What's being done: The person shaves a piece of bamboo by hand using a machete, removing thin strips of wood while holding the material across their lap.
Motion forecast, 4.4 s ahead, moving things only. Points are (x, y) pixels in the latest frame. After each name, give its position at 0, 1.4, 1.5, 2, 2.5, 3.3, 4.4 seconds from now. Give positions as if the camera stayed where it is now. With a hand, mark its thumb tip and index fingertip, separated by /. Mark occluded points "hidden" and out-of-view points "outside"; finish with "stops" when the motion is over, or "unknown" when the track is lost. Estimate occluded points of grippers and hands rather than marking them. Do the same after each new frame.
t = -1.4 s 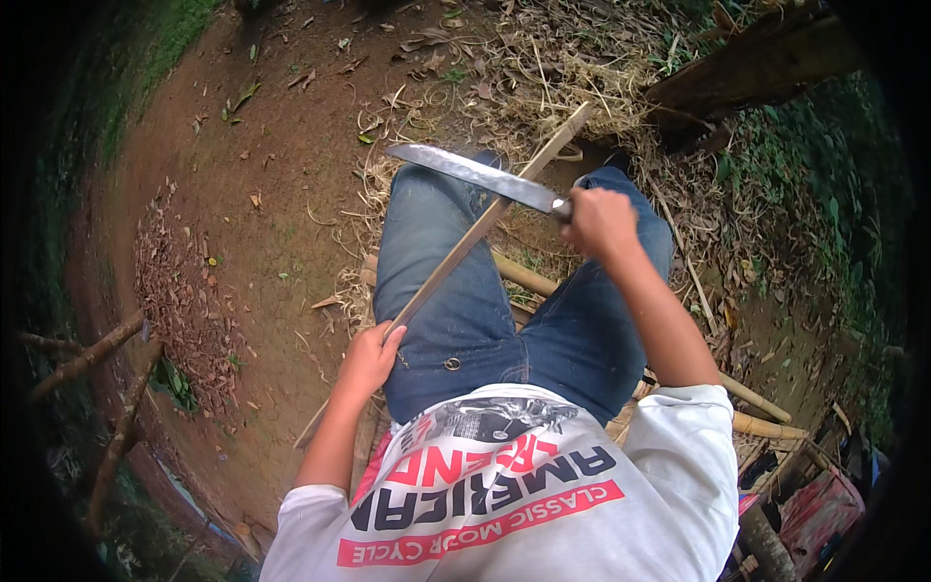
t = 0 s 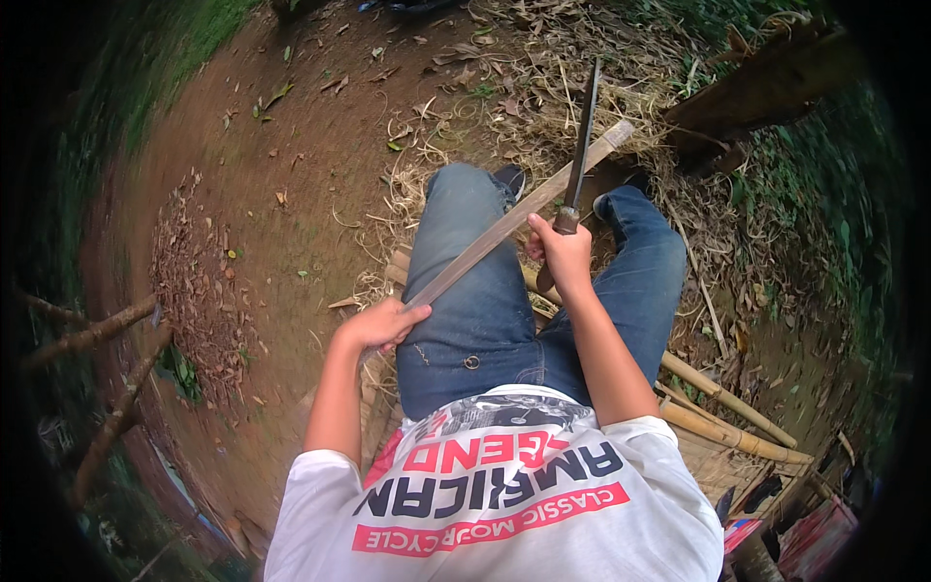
bamboo strip: (465, 260) (471, 264) (471, 264) (476, 258) (483, 242) (498, 242) (494, 246)
machete: (577, 167) (469, 229) (535, 184) (475, 211) (682, 147) (540, 192) (686, 137)
left hand: (431, 309)/(395, 336) (436, 315)/(413, 333) (435, 315)/(411, 332) (435, 315)/(410, 332) (432, 318)/(411, 330) (435, 318)/(415, 331) (442, 313)/(426, 326)
right hand: (531, 217)/(543, 234) (537, 265)/(545, 259) (584, 237)/(586, 231) (546, 254)/(547, 248) (682, 195)/(686, 195) (570, 245)/(576, 244) (676, 194)/(681, 200)

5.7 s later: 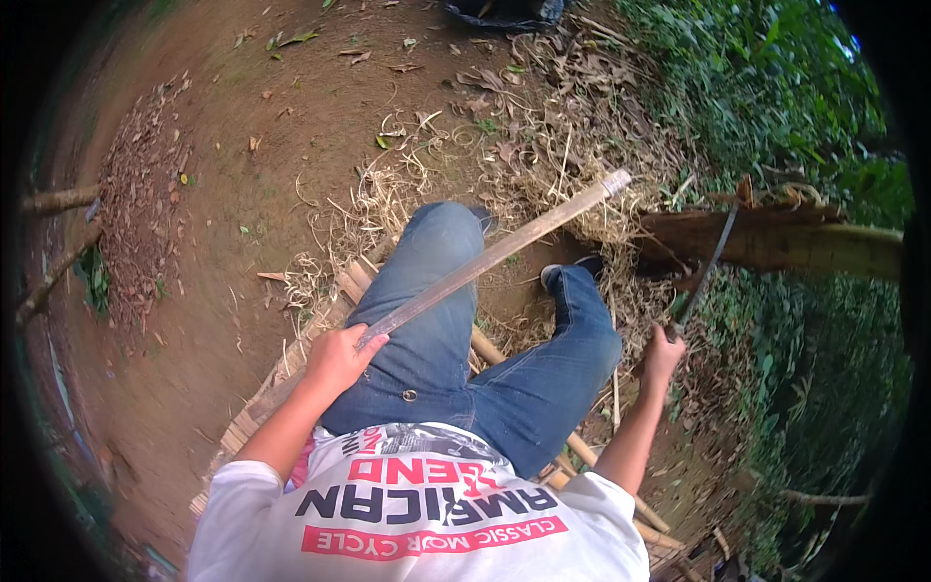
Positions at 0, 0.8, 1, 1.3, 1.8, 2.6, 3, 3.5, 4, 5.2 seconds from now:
bamboo strip: (448, 287) (428, 285) (424, 292) (428, 292) (416, 297) (412, 297) (417, 292) (422, 287) (430, 282) (432, 277)
machete: (701, 279) (513, 266) (521, 268) (447, 276) (410, 281) (428, 268) (413, 276) (457, 241) (498, 220) (548, 219)
left hand: (384, 339)/(363, 344) (368, 328)/(360, 328) (367, 324)/(353, 330) (375, 330)/(357, 333) (379, 329)/(362, 333) (378, 328)/(363, 331) (381, 324)/(365, 326) (384, 322)/(370, 321) (382, 322)/(367, 323) (377, 315)/(359, 316)
right hand: (653, 319)/(654, 328) (490, 334)/(498, 356) (497, 333)/(499, 356) (463, 334)/(474, 348) (446, 321)/(484, 325) (466, 312)/(504, 317) (443, 318)/(482, 323) (479, 293)/(513, 306) (519, 273)/(549, 289) (559, 258)/(584, 277)

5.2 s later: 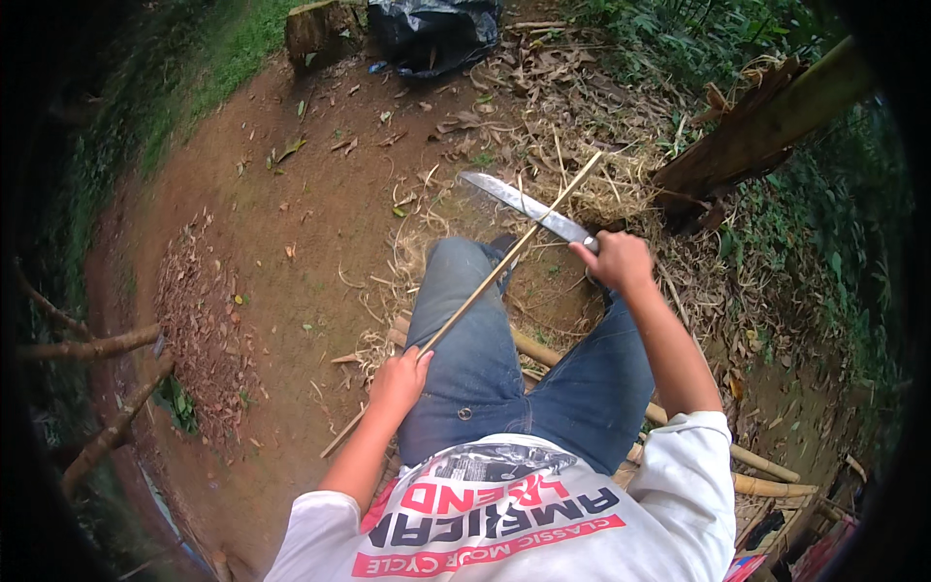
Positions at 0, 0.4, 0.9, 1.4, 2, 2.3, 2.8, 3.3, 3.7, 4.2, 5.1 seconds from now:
bamboo strip: (465, 307) (456, 301) (467, 291) (466, 299) (454, 300) (485, 287) (476, 290) (480, 289) (482, 307) (476, 311) (461, 317)
machete: (544, 217) (448, 297) (523, 210) (586, 196) (545, 205) (607, 186) (671, 177) (608, 253) (655, 283) (645, 286) (506, 282)
left hand: (427, 355)/(414, 361) (418, 358)/(408, 364) (425, 351)/(413, 358) (425, 349)/(413, 356) (421, 353)/(410, 360) (428, 346)/(416, 351) (425, 346)/(416, 352) (423, 344)/(413, 351) (424, 348)/(409, 345) (426, 348)/(412, 339) (439, 348)/(421, 359)
right hand: (568, 247)/(602, 255) (492, 312)/(528, 298) (542, 254)/(573, 263) (604, 230)/(634, 246) (573, 242)/(601, 251) (618, 237)/(647, 254) (670, 217)/(692, 239) (605, 298)/(604, 331) (639, 303)/(622, 326) (612, 315)/(609, 335) (518, 337)/(535, 352)

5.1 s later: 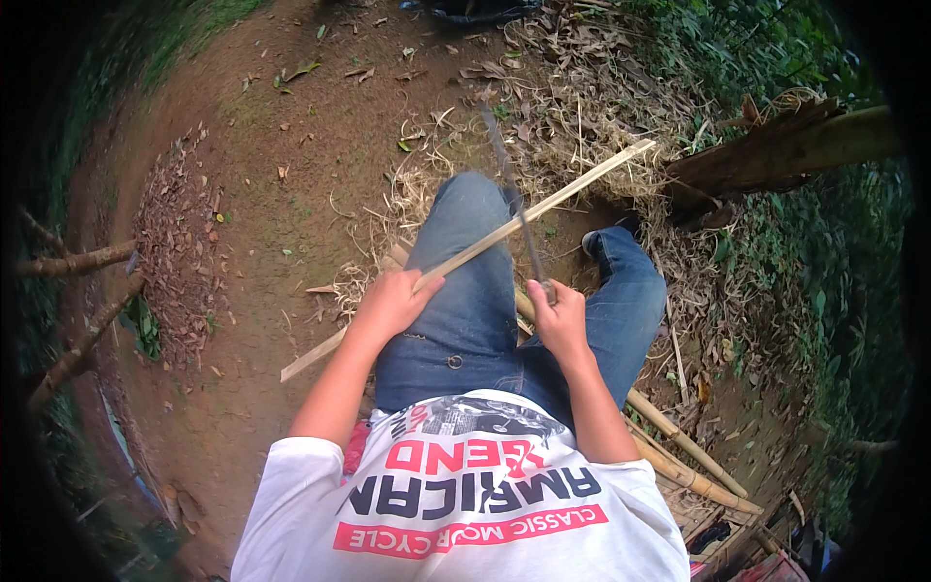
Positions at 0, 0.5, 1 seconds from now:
machete: (524, 226) (482, 222) (438, 238)
left hand: (440, 281)/(416, 292) (431, 294)/(408, 310) (430, 291)/(407, 306)
right hand: (527, 284)/(538, 304) (521, 258)/(551, 267) (477, 276)/(510, 279)

